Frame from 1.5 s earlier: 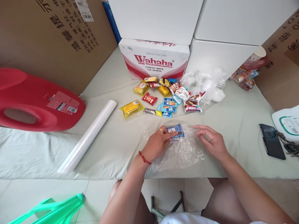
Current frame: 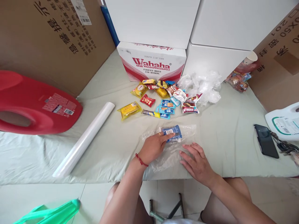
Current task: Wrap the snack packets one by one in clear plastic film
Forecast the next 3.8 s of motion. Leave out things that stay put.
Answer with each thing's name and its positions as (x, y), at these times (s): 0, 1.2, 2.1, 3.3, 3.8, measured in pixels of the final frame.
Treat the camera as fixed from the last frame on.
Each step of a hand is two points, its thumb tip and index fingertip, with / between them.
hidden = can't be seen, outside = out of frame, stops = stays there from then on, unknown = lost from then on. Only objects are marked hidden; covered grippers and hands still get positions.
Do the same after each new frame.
dark blue snack packet: (172, 133) (167, 134) (165, 136) (173, 136) (180, 134)
clear plastic film sheet: (169, 149) (162, 134) (161, 135) (175, 136) (180, 134)
left hand: (164, 139)/(174, 135) (148, 131)/(150, 138) (148, 130)/(148, 132) (174, 139)/(169, 132) (177, 138)/(183, 136)
right hand: (184, 161)/(178, 155) (168, 126)/(167, 129) (170, 134)/(162, 132) (183, 135)/(181, 134) (185, 131)/(179, 134)

